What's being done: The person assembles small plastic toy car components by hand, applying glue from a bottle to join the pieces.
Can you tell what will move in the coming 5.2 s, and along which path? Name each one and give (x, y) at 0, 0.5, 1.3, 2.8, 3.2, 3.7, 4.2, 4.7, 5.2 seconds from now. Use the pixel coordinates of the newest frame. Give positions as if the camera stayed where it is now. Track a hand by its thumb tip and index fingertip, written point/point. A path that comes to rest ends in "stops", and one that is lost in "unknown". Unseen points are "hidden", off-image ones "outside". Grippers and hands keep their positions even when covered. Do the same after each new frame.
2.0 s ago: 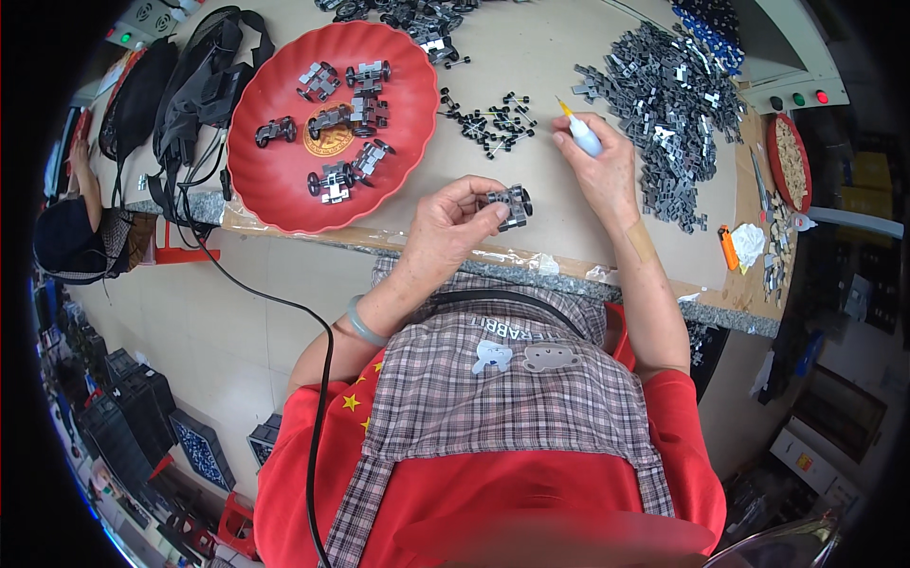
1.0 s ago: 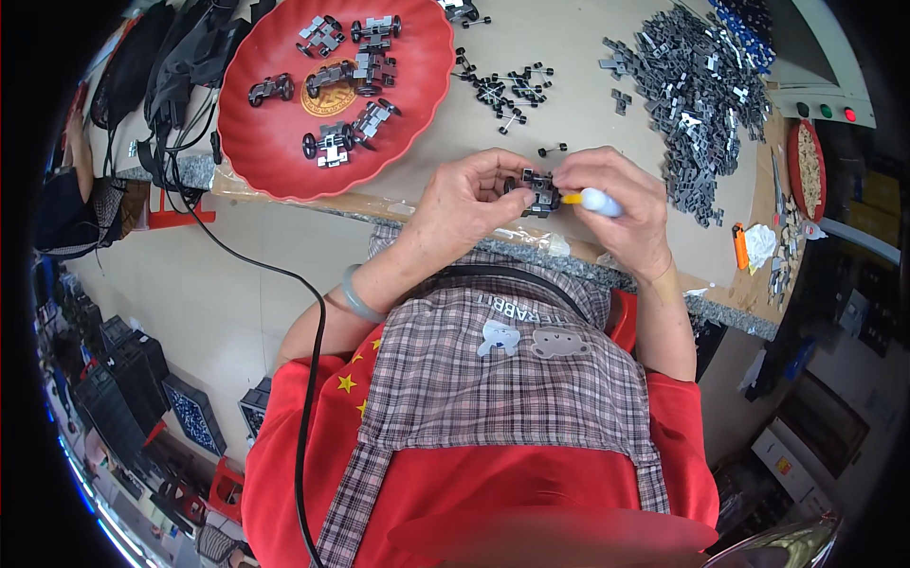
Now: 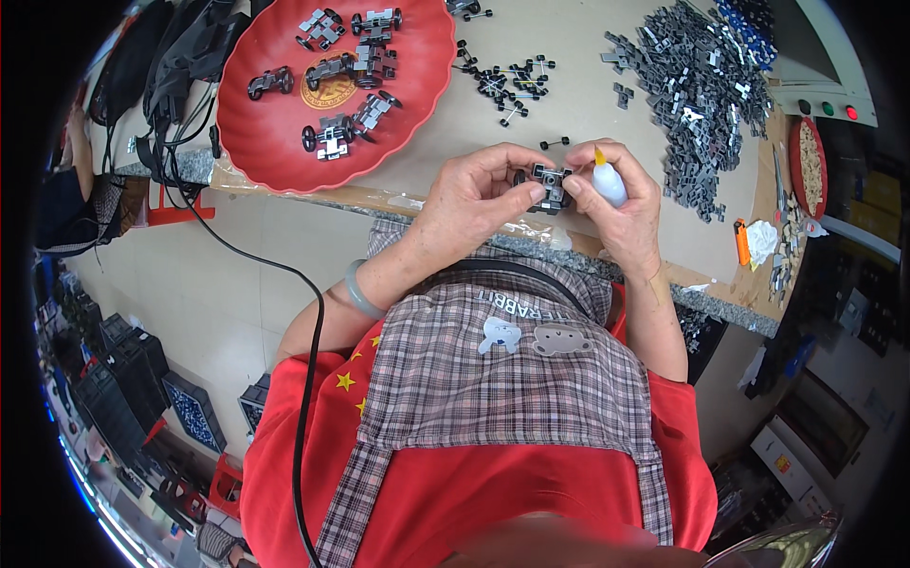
white glue bottle with yellow nozzle: (607, 182) (608, 184) (611, 177) (615, 190) (617, 189) (621, 193) (618, 193) (607, 198) (603, 196)
gray toy car with black wheels: (545, 189) (547, 191) (533, 188) (524, 189) (524, 188) (525, 181) stops
thin axle with two small black wheels: (552, 170) (549, 173) (535, 168) (532, 168) (533, 167) stops
left hand: (537, 195)/(546, 171) (529, 173)/(551, 168) (509, 164)/(522, 164) (504, 158)/(520, 161) (504, 157)/(521, 159) (507, 155)/(522, 158) stops
right hand: (562, 184)/(568, 164) (563, 181)/(572, 166) (599, 185)/(615, 144) (600, 202)/(630, 155) (605, 202)/(633, 155) (610, 206)/(643, 160) (601, 206)/(639, 162) (594, 213)/(622, 165) (588, 210)/(618, 163)

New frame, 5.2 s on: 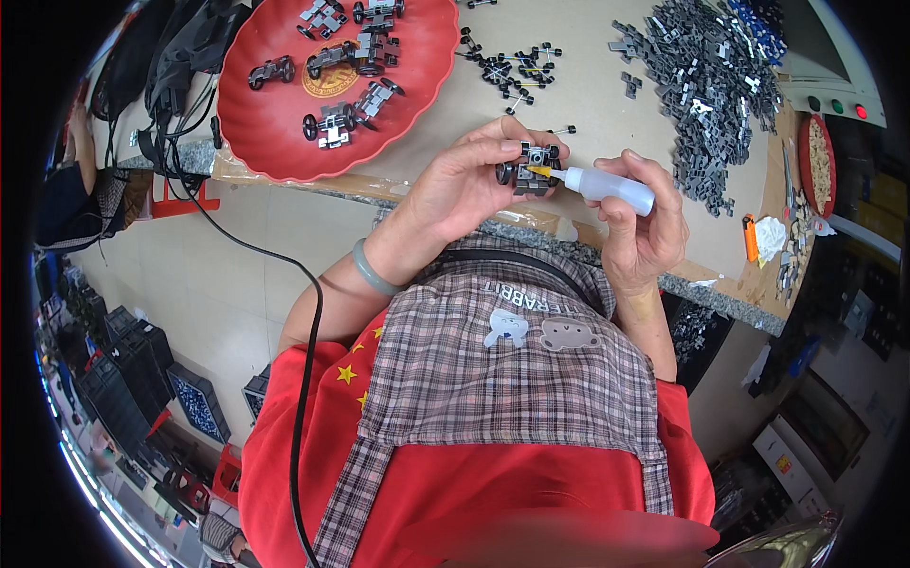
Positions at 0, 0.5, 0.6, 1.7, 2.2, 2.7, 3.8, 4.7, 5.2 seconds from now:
white glue bottle with yellow nozzle: (610, 187) (636, 193) (634, 195) (672, 140) (645, 88) (638, 142) (643, 224) (631, 174) (636, 194)
small flat gray plastic plate: (631, 84) (631, 84) (631, 84) (631, 84) (632, 83) (617, 115) (579, 234) (613, 162) (614, 161)
right hand: (595, 201)/(625, 154) (628, 204)/(656, 159) (623, 205)/(656, 163) (649, 136)/(667, 122) (635, 93)/(637, 71) (616, 144)/(616, 116) (616, 220)/(615, 197) (618, 177)/(626, 154) (634, 190)/(619, 169)

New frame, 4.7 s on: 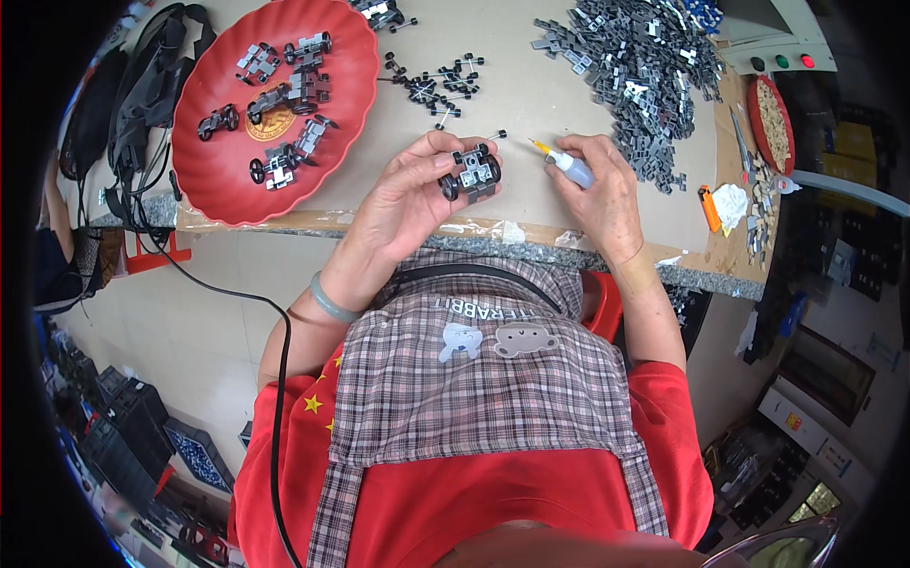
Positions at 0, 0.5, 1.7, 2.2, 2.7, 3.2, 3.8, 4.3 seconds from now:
white glue bottle with yellow nozzle: (572, 168) (580, 186) (568, 212) (568, 227) (567, 189) (555, 202) (551, 194) (484, 97)
gray toy car with black wheels: (472, 173) (476, 177) (498, 203) (499, 209) (512, 185) (508, 181) (505, 176) (429, 104)
small flat gray plastic plate: (552, 159) (552, 158) (515, 194) (514, 202) hidden hidden hidden hidden
left hand: (447, 155)/(462, 148) (452, 156)/(463, 149) (486, 176)/(495, 181) (494, 186)/(501, 168) (508, 197)/(516, 166) (501, 195)/(500, 176) (499, 201)/(501, 176) (494, 206)/(499, 173)
right hand: (559, 172)/(563, 149) (577, 183)/(558, 164) (523, 213)/(524, 188) (521, 224)/(524, 187) (520, 206)/(525, 187) (508, 203)/(522, 193) (510, 196)/(520, 197) (438, 113)/(447, 102)

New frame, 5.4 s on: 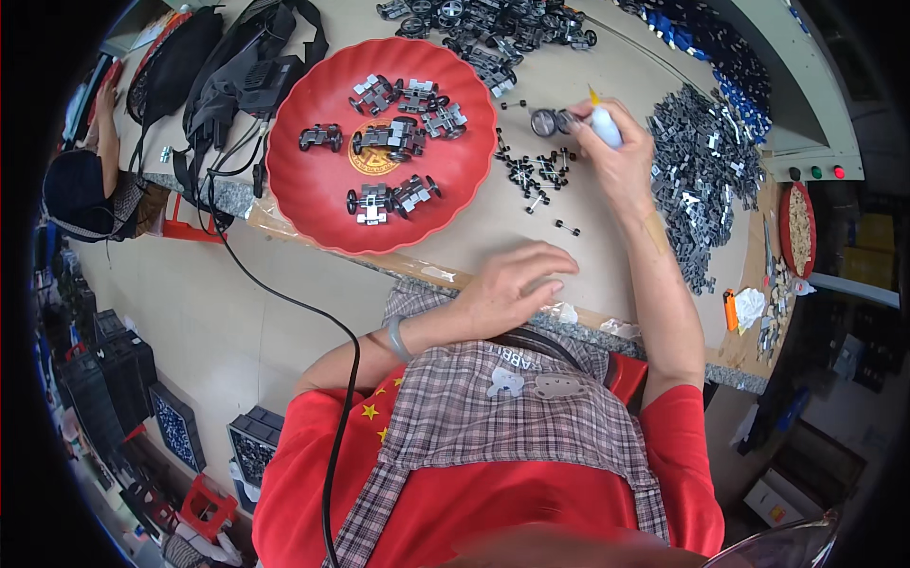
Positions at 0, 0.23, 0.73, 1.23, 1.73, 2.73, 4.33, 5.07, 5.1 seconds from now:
white glue bottle with yellow nozzle: (604, 124) (625, 180) (613, 262) (586, 305) (585, 245) (605, 295) (607, 276) (629, 275) (629, 275)
gray toy car with black wheels: (555, 122) (584, 173) (571, 231) (547, 267) (536, 262) (549, 284) (551, 289) (539, 270) (539, 270)
thin axle with two small black wheels: (567, 227) (567, 227) (566, 225) (565, 222) (564, 220) (557, 260) (559, 271) (546, 251) (546, 251)
left hand: (554, 284)/(570, 269) (545, 237)/(550, 204) (545, 232)/(565, 211) (522, 251)/(552, 240) (508, 240)/(540, 235) (529, 263)/(554, 256) (540, 269)/(559, 262) (525, 246)/(547, 244) (525, 245)/(547, 244)
right hand: (567, 122)/(568, 112) (591, 181)/(595, 168) (587, 248)/(596, 231) (560, 293)/(577, 270) (583, 245)/(580, 229) (569, 289)/(564, 263) (566, 282)/(580, 245) (608, 282)/(639, 241) (608, 281)/(638, 241)

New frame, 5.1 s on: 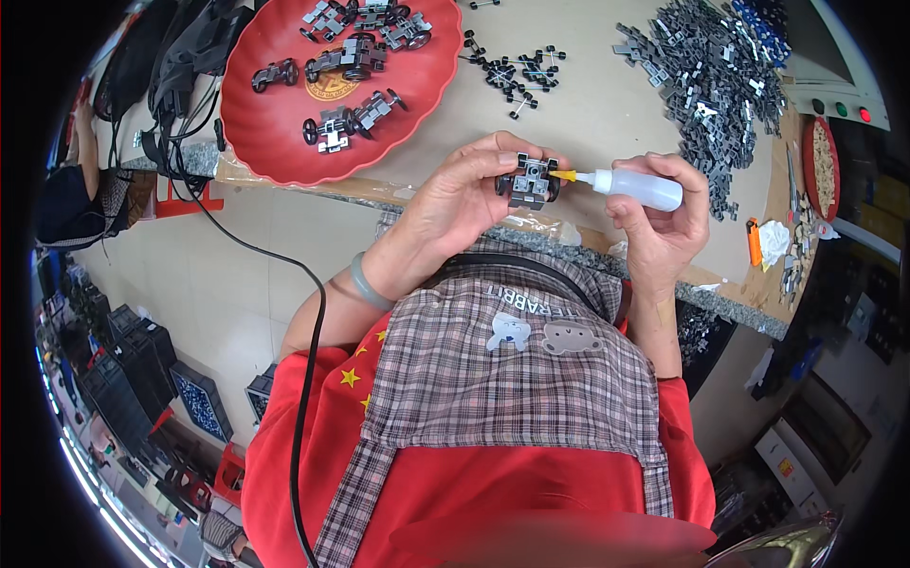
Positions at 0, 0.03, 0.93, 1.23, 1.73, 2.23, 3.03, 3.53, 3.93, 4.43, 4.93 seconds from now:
white glue bottle with yellow nozzle: (638, 187) (638, 187) (623, 188) (623, 188) (629, 193) (628, 196) (609, 197) (623, 199) (630, 203) (627, 203) (671, 198)
right hand: (612, 195)/(648, 148) (613, 194)/(647, 147) (618, 197)/(643, 141) (617, 196)/(644, 145) (611, 201)/(650, 155) (613, 204)/(652, 156) (606, 208)/(631, 154) (622, 207)/(645, 155) (615, 210)/(650, 167) (613, 207)/(649, 168) (650, 191)/(673, 179)

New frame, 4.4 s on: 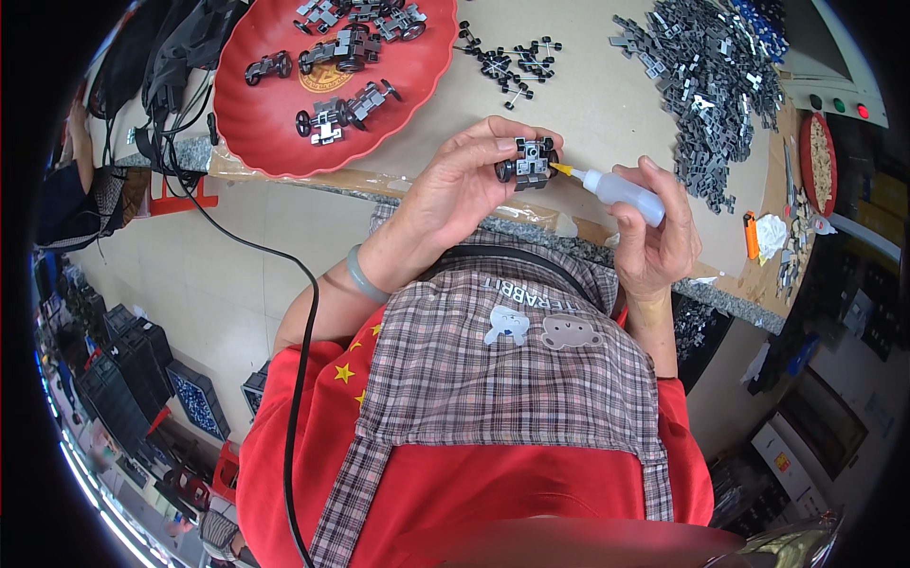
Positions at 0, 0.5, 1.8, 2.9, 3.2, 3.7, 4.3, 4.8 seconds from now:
white glue bottle with yellow nozzle: (623, 195) (667, 190) (682, 182) (634, 229) (634, 234) (635, 238) (613, 242) (645, 228)
gray toy car with black wheels: (529, 163) (520, 164) (525, 169) (527, 168) (529, 168) (528, 169) (532, 171) (554, 194)
thin axle with two small black wheels: (533, 143) (518, 145) (526, 149) (528, 149) (531, 149) (530, 149) (536, 152) (563, 175)
small flat gray plastic plate: hidden hidden (656, 158) (625, 210) (621, 209) (608, 215) (602, 218) (611, 211)
left hand: (510, 140)/(534, 135) (495, 147)/(514, 138) (501, 149)/(527, 140) (506, 148)/(531, 139) (507, 147)/(533, 139) (505, 145)/(534, 141) (516, 151)/(538, 144) (544, 170)/(559, 167)
right hand: (609, 198)/(645, 159) (646, 184)/(668, 172) (667, 177)/(674, 153) (616, 232)/(631, 205) (611, 230)/(626, 204) (607, 233)/(623, 206) (609, 240)/(616, 219) (613, 234)/(618, 202)

